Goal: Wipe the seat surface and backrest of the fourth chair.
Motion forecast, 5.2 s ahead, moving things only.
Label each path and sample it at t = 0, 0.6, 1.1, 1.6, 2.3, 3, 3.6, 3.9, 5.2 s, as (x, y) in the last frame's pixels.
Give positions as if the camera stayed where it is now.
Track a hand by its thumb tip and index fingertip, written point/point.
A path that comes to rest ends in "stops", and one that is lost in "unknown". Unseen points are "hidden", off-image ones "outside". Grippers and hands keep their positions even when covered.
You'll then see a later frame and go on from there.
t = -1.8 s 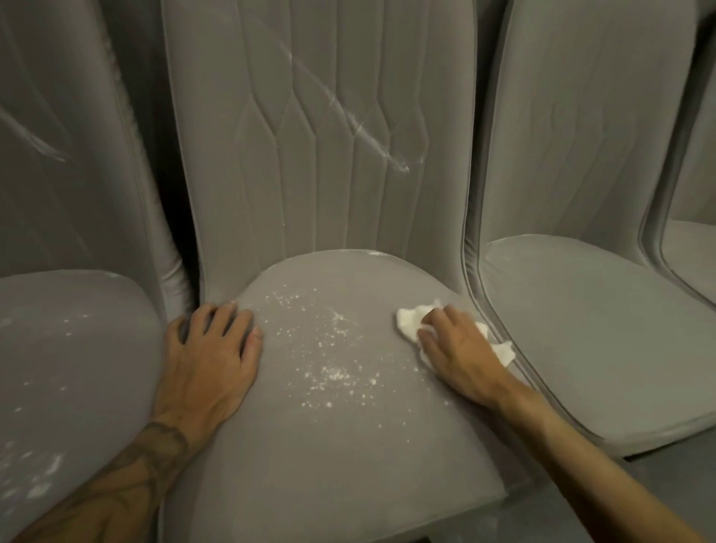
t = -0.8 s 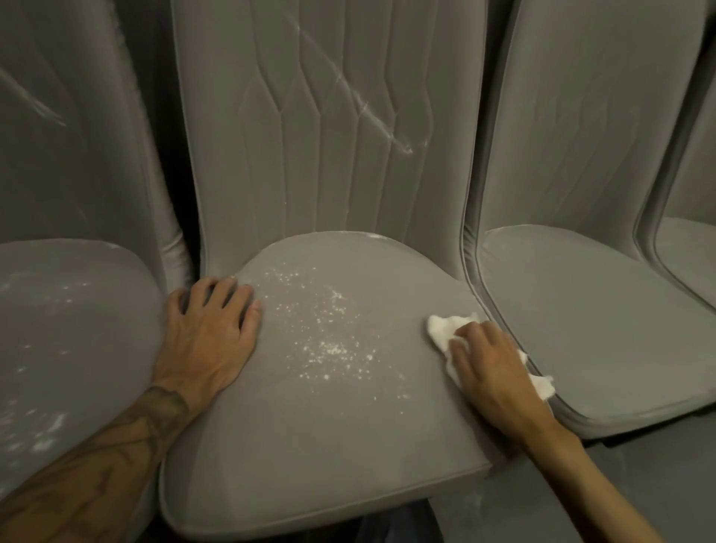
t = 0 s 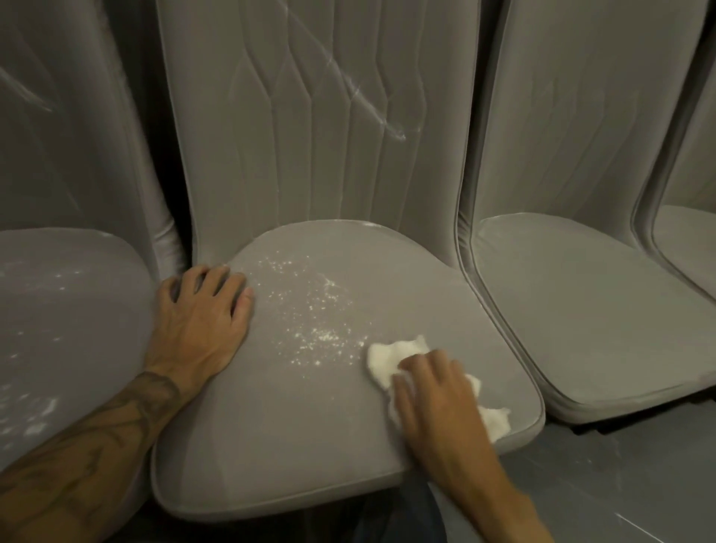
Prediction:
white cleaning cloth: (427, 383) (449, 377) (389, 389) (388, 382) (394, 300) (394, 277) (375, 260) (366, 257) (316, 242)
left hand: (242, 293)/(237, 285) (243, 294)/(236, 288) (242, 317)/(234, 305) (237, 317)/(233, 302) stops
right hand: (401, 380)/(403, 386) (419, 360)/(423, 366) (357, 385)/(361, 386) (360, 382)/(365, 385) (372, 292)/(377, 294) (374, 266)/(381, 267) (354, 249)/(363, 247) (345, 250)/(353, 251) (297, 232)/(307, 231)

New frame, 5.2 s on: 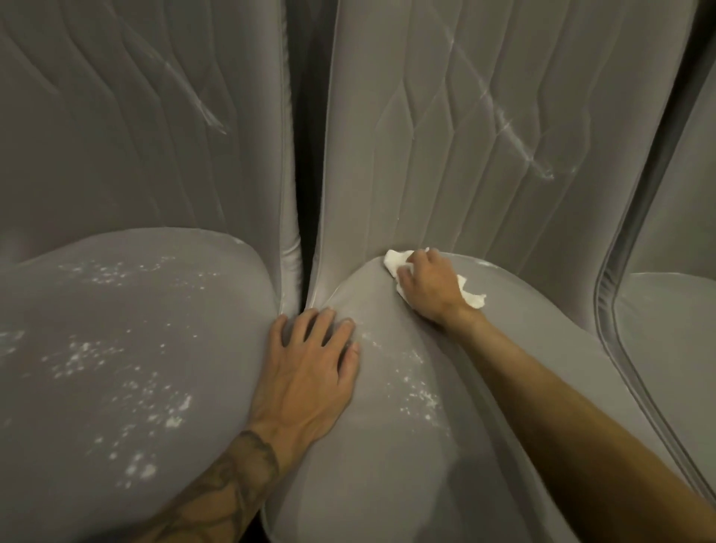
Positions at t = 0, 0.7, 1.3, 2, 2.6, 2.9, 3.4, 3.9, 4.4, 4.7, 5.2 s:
white cleaning cloth: (427, 277) (436, 301) (462, 314) (419, 306) (355, 319) (423, 302) (448, 352) (395, 413) (371, 429) (463, 412) (433, 463)
left hand: (347, 345)/(343, 328) (346, 345)/(340, 333) (346, 345)/(340, 333) (321, 344)/(318, 329) (309, 352)/(304, 343) (310, 353)/(302, 345) (310, 357)/(300, 347) (315, 359)/(303, 349) (312, 357)/(299, 350) stops
right hand: (410, 264)/(419, 263) (413, 297)/(420, 297) (437, 301)/(444, 300) (398, 294)/(406, 292) (327, 323)/(335, 320) (401, 289)/(409, 287) (421, 338)/(427, 335) (364, 422)/(370, 419) (331, 435)/(337, 421) (436, 392)/(439, 383) (398, 451)/(403, 451)

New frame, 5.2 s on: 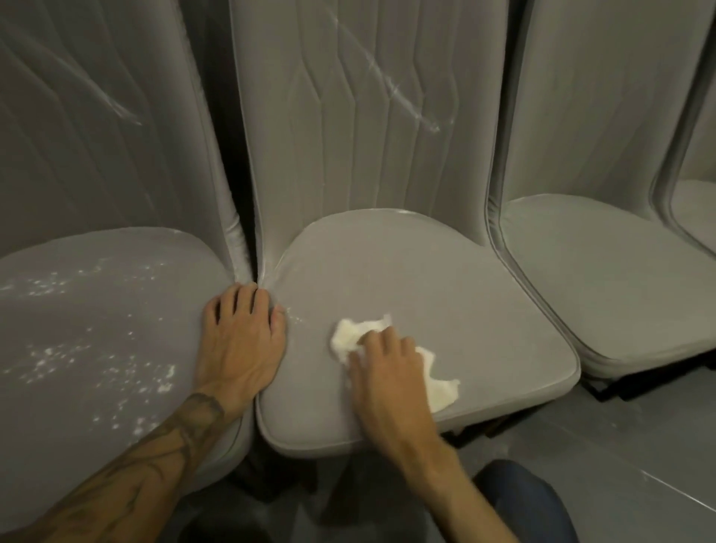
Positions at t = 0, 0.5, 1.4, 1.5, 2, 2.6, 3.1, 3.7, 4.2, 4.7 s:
white cleaning cloth: (385, 358) (360, 370) (329, 391) (328, 389) (358, 329) (306, 263) (281, 308) (298, 378) (293, 381) (291, 394)
left hand: (271, 311)/(260, 313) (272, 310)/(257, 312) (268, 308)/(257, 312) (269, 308)/(258, 311) (252, 308)/(246, 304) (229, 314)/(230, 304) (231, 325)/(227, 309) (221, 324)/(227, 312) (225, 319)/(227, 314) (225, 318)/(226, 309)
right hand: (357, 357)/(362, 358) (331, 370)/(337, 371) (292, 402)/(299, 402) (300, 397)/(306, 396) (332, 328)/(342, 325) (282, 256)/(292, 253) (249, 315)/(262, 316) (268, 389)/(282, 391) (260, 385)/(272, 386) (247, 400)/(260, 398)

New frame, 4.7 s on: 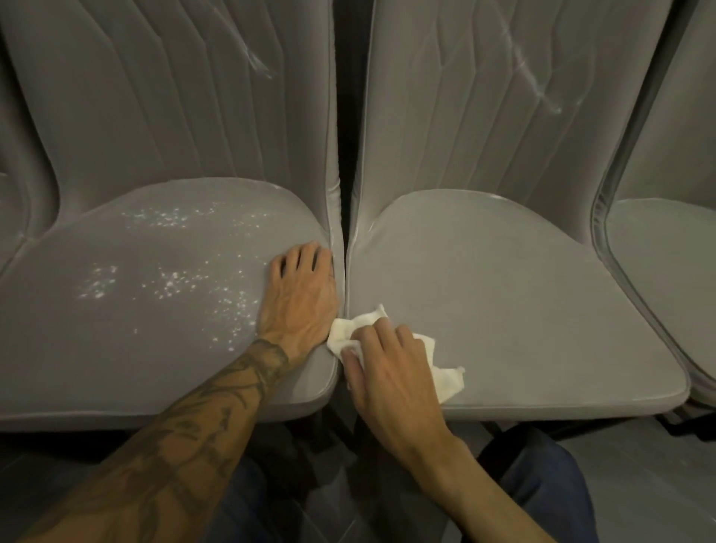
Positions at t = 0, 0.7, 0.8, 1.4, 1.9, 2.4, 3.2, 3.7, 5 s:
white cleaning cloth: (386, 353) (491, 383) (463, 381) (450, 384) (560, 378) (628, 347) (638, 331) (594, 279) (485, 196)
left hand: (325, 273)/(321, 265) (342, 272)/(328, 267) (357, 272)/(342, 270) (370, 289)/(362, 299) (367, 281)/(356, 284) (361, 278)/(355, 278) (359, 274)/(350, 277) (363, 278)/(354, 278) (360, 239)/(357, 233)
right hand: (347, 349)/(355, 351) (457, 382)/(460, 395) (428, 375)/(432, 390) (413, 389)/(419, 396) (525, 384)/(528, 387) (618, 352)/(623, 365) (618, 312)/(625, 321) (576, 258)/(585, 267) (471, 194)/(463, 195)

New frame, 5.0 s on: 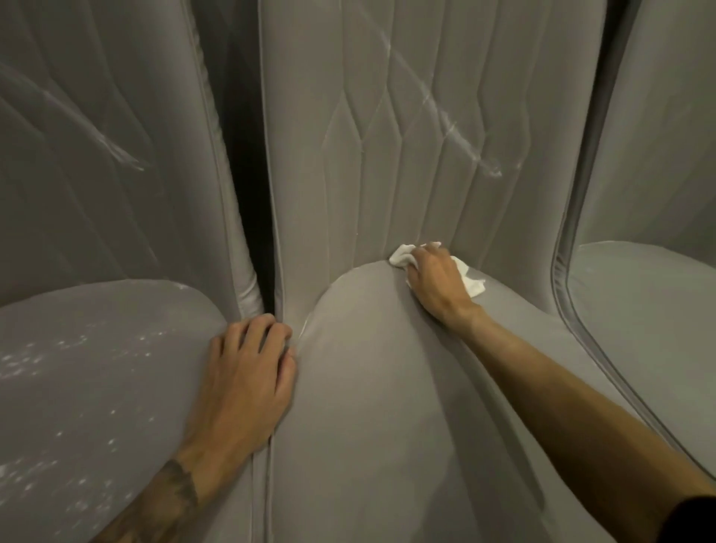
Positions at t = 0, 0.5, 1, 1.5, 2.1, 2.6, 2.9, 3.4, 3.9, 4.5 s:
white cleaning cloth: (433, 266) (432, 266) (417, 267) (376, 278) (339, 311) (336, 326) (325, 330) (348, 327) (313, 477) (339, 340)
left hand: (286, 353)/(283, 341) (285, 351)/(283, 340) (282, 350)/(282, 339) (271, 358)/(283, 342) (269, 360)/(282, 342) (263, 362)/(281, 340) (268, 352)/(279, 339) (267, 338)/(278, 339) (276, 343)/(279, 339) (292, 318)/(285, 295)
right hand: (418, 266)/(410, 266) (415, 271)/(407, 269) (407, 263)/(400, 263) (353, 275)/(350, 280) (322, 324)/(317, 329) (314, 334)/(308, 339) (307, 332)/(310, 333) (321, 332)/(322, 336) (266, 532)/(267, 525) (317, 364)/(311, 357)

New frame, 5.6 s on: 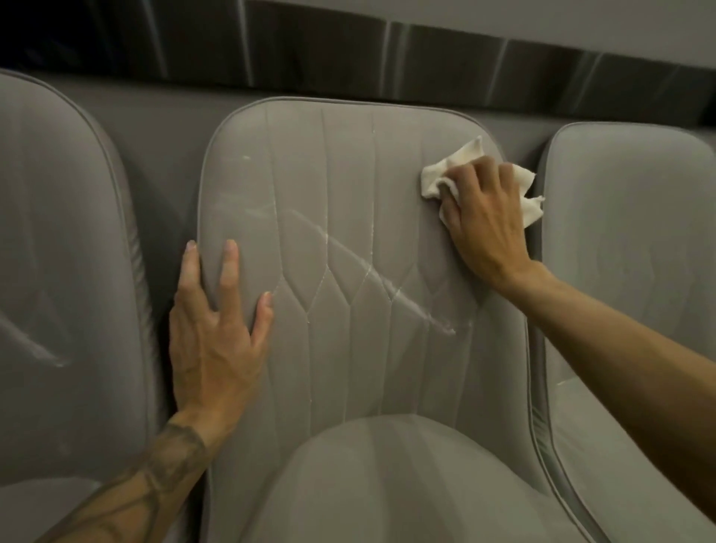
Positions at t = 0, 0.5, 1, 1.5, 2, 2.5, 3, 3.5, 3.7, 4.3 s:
white cleaning cloth: (479, 181) (481, 169) (488, 189) (490, 196) (487, 238) (478, 304) (461, 357) (453, 361) (467, 251) (450, 166)
right hand: (444, 191)/(454, 185) (450, 166)/(462, 163) (456, 189)/(470, 189) (462, 201)/(474, 199) (452, 245)/(459, 237) (441, 321)/(443, 305) (433, 384)/(423, 364) (432, 387)/(417, 370) (431, 268)/(434, 249) (420, 160)/(432, 161)

